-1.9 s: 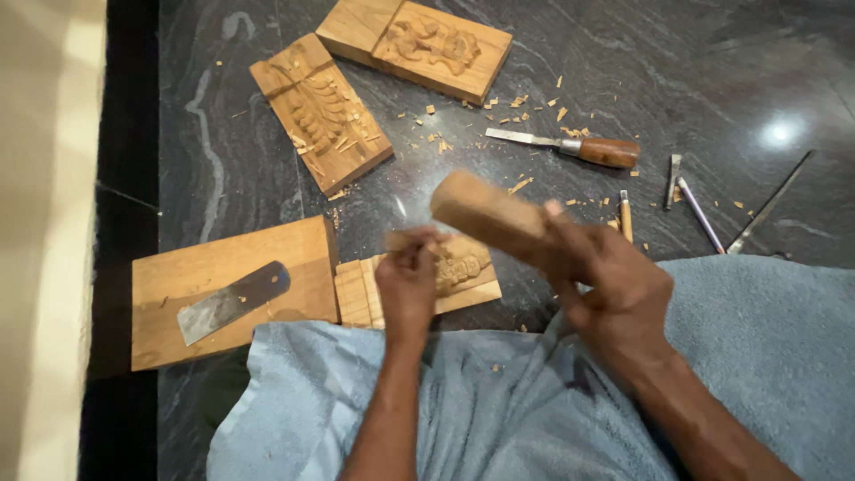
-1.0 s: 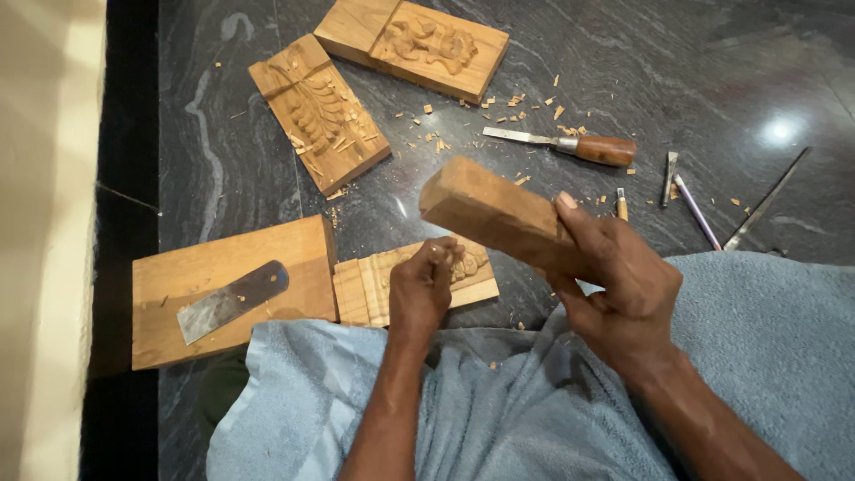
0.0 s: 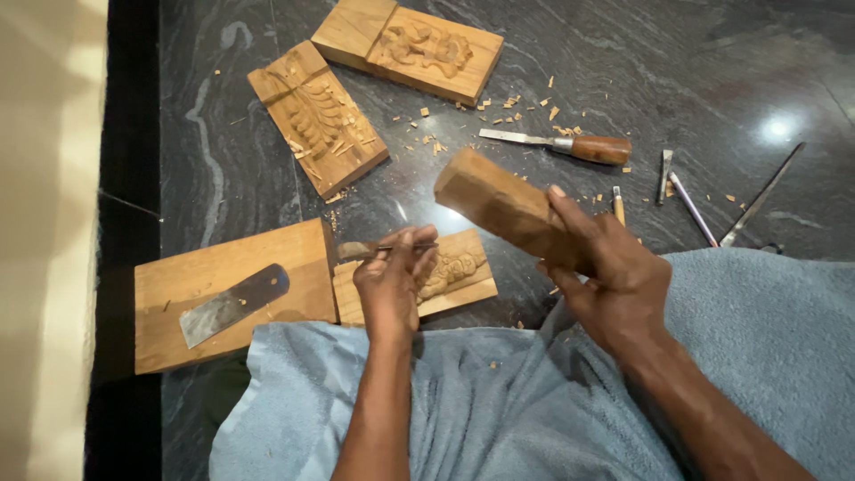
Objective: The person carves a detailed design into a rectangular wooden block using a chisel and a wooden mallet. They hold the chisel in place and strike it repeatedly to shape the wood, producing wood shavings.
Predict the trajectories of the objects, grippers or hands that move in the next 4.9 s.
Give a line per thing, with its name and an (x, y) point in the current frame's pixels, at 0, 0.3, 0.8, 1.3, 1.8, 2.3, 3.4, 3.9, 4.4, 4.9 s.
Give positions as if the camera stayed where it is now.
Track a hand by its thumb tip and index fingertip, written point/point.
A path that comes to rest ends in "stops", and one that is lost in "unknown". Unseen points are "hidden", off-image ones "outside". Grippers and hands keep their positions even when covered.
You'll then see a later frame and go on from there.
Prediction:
wooden mallet: (524, 216) (520, 219) (519, 218) (491, 239) (518, 212) (466, 249) (519, 213) (500, 226) (512, 214) (468, 247)
small chisel with dark wooden handle: (378, 249) (406, 246) (427, 252) (430, 263) (414, 243) (427, 269) (392, 244) (424, 249) (397, 243) (428, 266)
left hand: (409, 239)/(413, 231) (429, 242)/(429, 226) (445, 250)/(446, 234) (439, 253)/(438, 250) (435, 240)/(437, 226) (440, 254)/(437, 244) (423, 236)/(424, 226) (438, 252)/(441, 247) (420, 235)/(425, 227) (436, 249)/(434, 247)
right hand: (544, 267)/(558, 191) (542, 270)/(552, 193) (545, 266)/(556, 195) (535, 253)/(513, 221) (547, 255)/(558, 191) (523, 260)/(491, 231) (544, 257)/(558, 195) (532, 252)/(536, 205) (544, 252)/(547, 194) (518, 251)/(490, 222)

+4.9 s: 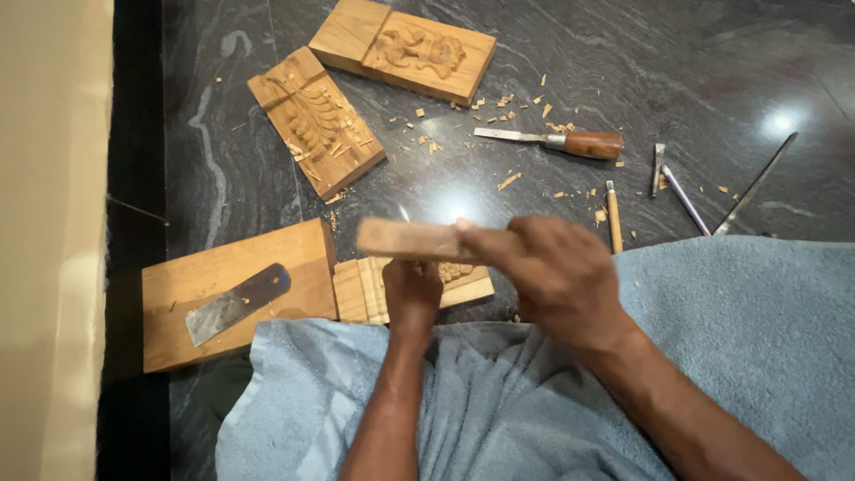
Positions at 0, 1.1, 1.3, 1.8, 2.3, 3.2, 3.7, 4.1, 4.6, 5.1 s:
wooden mallet: (446, 244) (445, 226) (471, 198) (454, 215) (464, 218) (520, 221) stops
small chisel with dark wooden handle: (421, 267) (410, 255) (375, 244) (406, 248) (400, 246) (476, 251) (504, 194) (468, 214) (458, 220) (457, 226)
left hand: (428, 250)/(427, 248) (419, 247)/(423, 248) (403, 233)/(402, 225) (420, 249)/(426, 243) (411, 239)/(415, 231) (465, 265)/(469, 244) (425, 296)/(389, 220) (417, 339)/(396, 239) (414, 332)/(393, 239) (408, 332)/(392, 240)
right hand: (501, 248)/(470, 220) (501, 241)/(469, 206) (513, 242)/(508, 178) (499, 241)/(489, 193) (518, 251)/(490, 201) (478, 279)/(473, 239) (494, 195)/(495, 195) (451, 227)/(460, 232) (444, 233)/(457, 234) (439, 239)/(454, 233)

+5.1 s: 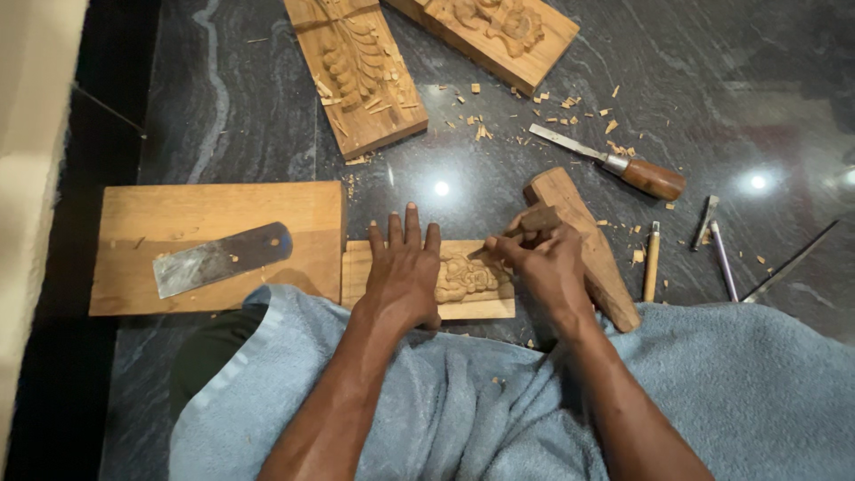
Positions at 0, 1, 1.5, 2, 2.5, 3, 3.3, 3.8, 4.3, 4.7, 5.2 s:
small chisel with dark wooden handle: (516, 232) (522, 242) (520, 238) (518, 236) (534, 225) (521, 227) (520, 227) (500, 222) (523, 231) (517, 224) (500, 216)
left hand: (423, 329)/(429, 223) (433, 335)/(442, 227) (433, 335)/(444, 231) (434, 334)/(443, 228) (436, 332)/(443, 229) (437, 334)/(443, 228) (436, 333)/(444, 226) (432, 328)/(444, 228) (440, 335)/(446, 230) stops
right hand: (492, 241)/(509, 239) (498, 245)/(507, 248) (494, 244)/(501, 247) (490, 244)/(497, 246) (507, 228)/(514, 231) (493, 239)/(501, 239) (491, 237)/(498, 238) (477, 239)/(490, 236) (499, 242)/(505, 246) (488, 237)/(494, 238) (475, 236)/(484, 237)

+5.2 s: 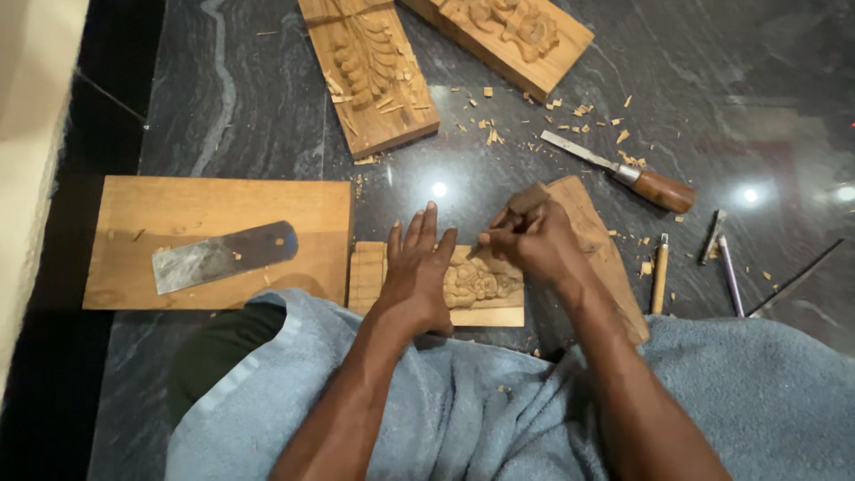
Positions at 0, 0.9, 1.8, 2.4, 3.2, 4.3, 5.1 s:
small chisel with dark wooden handle: (508, 218) (540, 243) (535, 265) (532, 264) (537, 266) (530, 270) (562, 260)
right hand: (482, 237)/(491, 239) (513, 250)/(521, 255) (506, 260)/(514, 271) (507, 259)/(517, 264) (513, 259)/(520, 263) (511, 257)/(516, 266) (535, 247)/(540, 255)

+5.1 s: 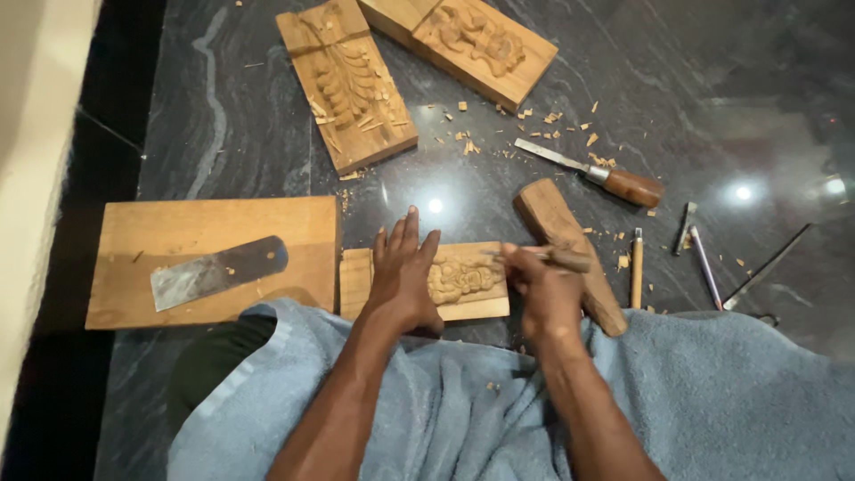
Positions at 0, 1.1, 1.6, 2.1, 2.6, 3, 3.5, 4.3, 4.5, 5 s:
small chisel with dark wooden handle: (538, 257) (505, 238) (510, 242) (507, 239) (498, 223) (501, 232) (507, 235) (507, 243) (506, 246) (524, 263)
left hand: (439, 328)/(436, 230) (437, 329)/(436, 234) (437, 328)/(436, 232) (437, 325)/(434, 229) (435, 325)/(434, 228) (438, 325)/(436, 228) (438, 327)/(438, 228) (440, 323)/(436, 227) (442, 323)/(438, 226) (552, 314)/(531, 259)
right hand: (512, 245)/(518, 253) (481, 254)/(489, 258) (482, 248)/(491, 248) (479, 245)/(486, 246) (467, 236)/(479, 235) (472, 246)/(483, 248) (480, 244)/(488, 249) (481, 245)/(490, 250) (478, 245)/(486, 249) (536, 283)/(541, 262)

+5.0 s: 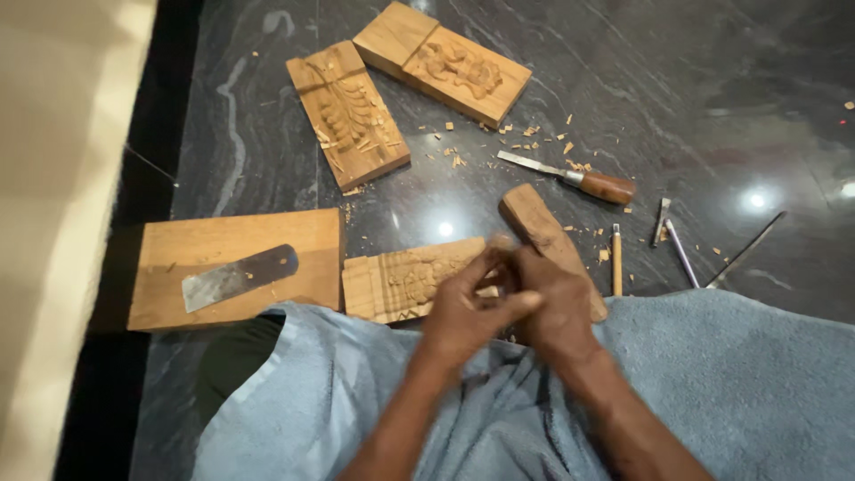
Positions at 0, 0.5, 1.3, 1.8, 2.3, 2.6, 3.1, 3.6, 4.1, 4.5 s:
wooden mallet: (550, 246) (550, 246) (560, 248) (556, 245) (572, 252) (572, 252) (563, 255) (558, 255) (556, 261) (575, 239)
small chisel with dark wooden handle: (498, 261) (472, 279) (435, 269) (408, 265) (389, 258) (394, 257) (405, 226) (433, 223) (426, 228) (431, 231)
pale wooden block with carved figure: (417, 281) (417, 281) (417, 281) (417, 281) (432, 281) (461, 245) (437, 254) stops
left hand: (524, 304)/(507, 258) (487, 279)/(495, 267) (457, 264)/(457, 260) (430, 251)/(443, 262) (413, 246)/(421, 249) (413, 245)/(421, 245) (429, 239)/(431, 240) (445, 251)/(444, 249) stops
right hand: (510, 278)/(513, 259) (491, 299)/(504, 286) (568, 278)/(576, 257) (560, 279)/(583, 238) (478, 316)/(477, 232) (457, 312)/(511, 253) (539, 302)/(564, 260) (558, 303)/(585, 248) (552, 308)/(582, 262) (572, 292)/(589, 261)

